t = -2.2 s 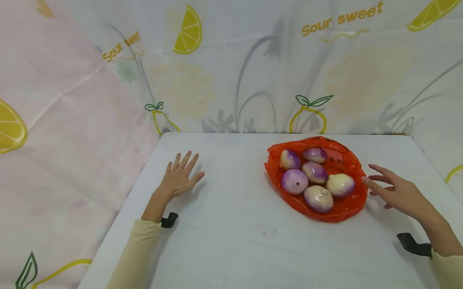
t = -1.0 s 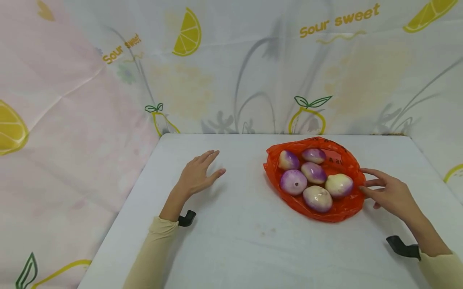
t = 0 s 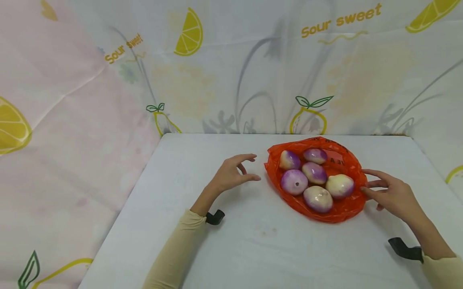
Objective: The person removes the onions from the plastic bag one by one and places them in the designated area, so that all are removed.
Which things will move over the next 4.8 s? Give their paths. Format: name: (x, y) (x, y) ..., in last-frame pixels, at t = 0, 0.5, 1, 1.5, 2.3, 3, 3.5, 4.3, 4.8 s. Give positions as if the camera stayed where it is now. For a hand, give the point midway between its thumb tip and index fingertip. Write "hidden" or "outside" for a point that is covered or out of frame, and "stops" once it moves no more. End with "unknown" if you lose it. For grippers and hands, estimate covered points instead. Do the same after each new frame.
light purple onion: (294, 182) (294, 182) (294, 182) (294, 182) (294, 182) (287, 179) (259, 167) (230, 165) (220, 165)
left hand: (255, 169) (271, 175) (280, 177) (285, 179) (287, 180) (279, 177) (250, 167) (221, 165) (212, 164)

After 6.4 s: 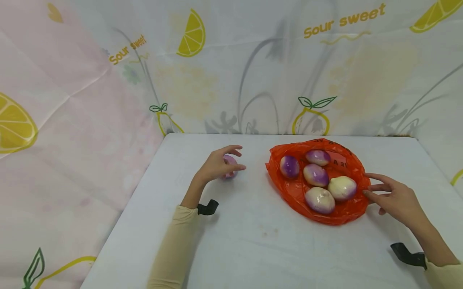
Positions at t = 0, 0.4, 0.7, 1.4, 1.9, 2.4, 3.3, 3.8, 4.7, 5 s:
small dark purple onion: (289, 166) (289, 166) (289, 166) (289, 166) (291, 166) (291, 166) (276, 160) (245, 151) (209, 149) (201, 152)
left hand: (240, 158) (266, 163) (279, 167) (285, 165) (287, 166) (287, 167) (271, 161) (239, 151) (202, 150) (193, 154)

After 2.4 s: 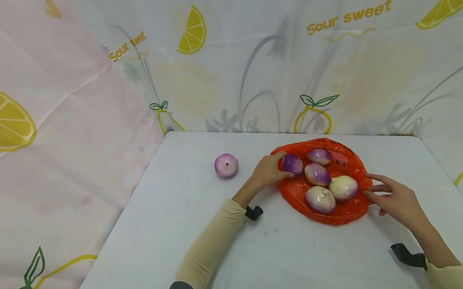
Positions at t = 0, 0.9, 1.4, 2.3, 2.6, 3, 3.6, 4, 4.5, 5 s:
small dark purple onion: (292, 165) (277, 159) (246, 151) (210, 148) (201, 151) (201, 159) (205, 161) stops
left hand: (288, 166) (272, 160) (240, 150) (202, 149) (194, 152) (193, 159) (197, 162) (199, 163) (197, 161) (201, 155)

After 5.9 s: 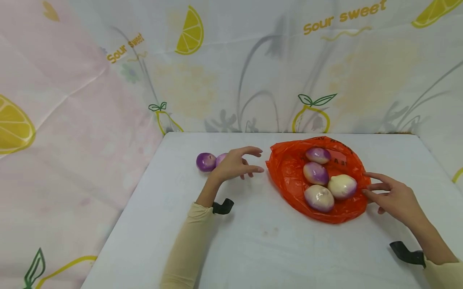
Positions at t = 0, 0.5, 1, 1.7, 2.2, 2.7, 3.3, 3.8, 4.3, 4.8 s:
pale cream onion: (319, 197) (319, 197) (319, 197) (319, 197) (321, 198) (317, 197) (286, 178) (244, 157) (213, 152) (188, 151)
left hand: (259, 162) (282, 173) (298, 185) (308, 194) (314, 196) (310, 195) (277, 176) (235, 157) (202, 153) (178, 152)

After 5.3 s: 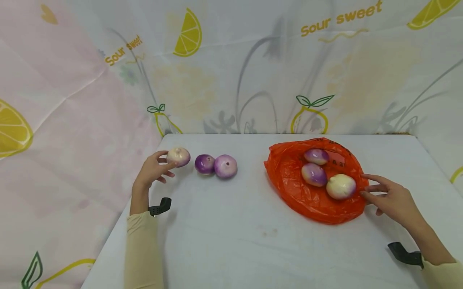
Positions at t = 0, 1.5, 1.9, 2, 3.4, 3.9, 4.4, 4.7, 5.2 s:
pale cream onion: (179, 157) (186, 163) stops
left hand: (169, 158) (175, 160) (182, 153) (185, 152) (270, 167) (290, 170) (301, 171) (305, 171) (310, 174)

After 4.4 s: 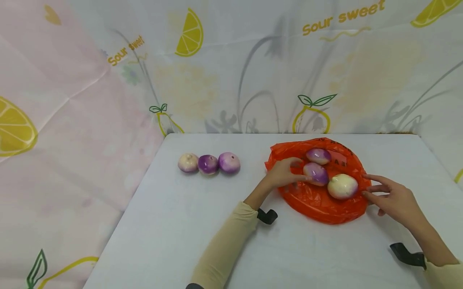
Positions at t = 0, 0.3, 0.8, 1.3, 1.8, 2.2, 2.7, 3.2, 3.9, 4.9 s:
purple and cream onion: (315, 173) (315, 173) (316, 173) (313, 173) (307, 171) (297, 173) (271, 179) (252, 186) (230, 186) (228, 184)
left hand: (303, 170) (307, 171) (311, 174) (309, 173) (301, 170) (291, 173) (264, 178) (243, 186) (223, 186) (216, 183)

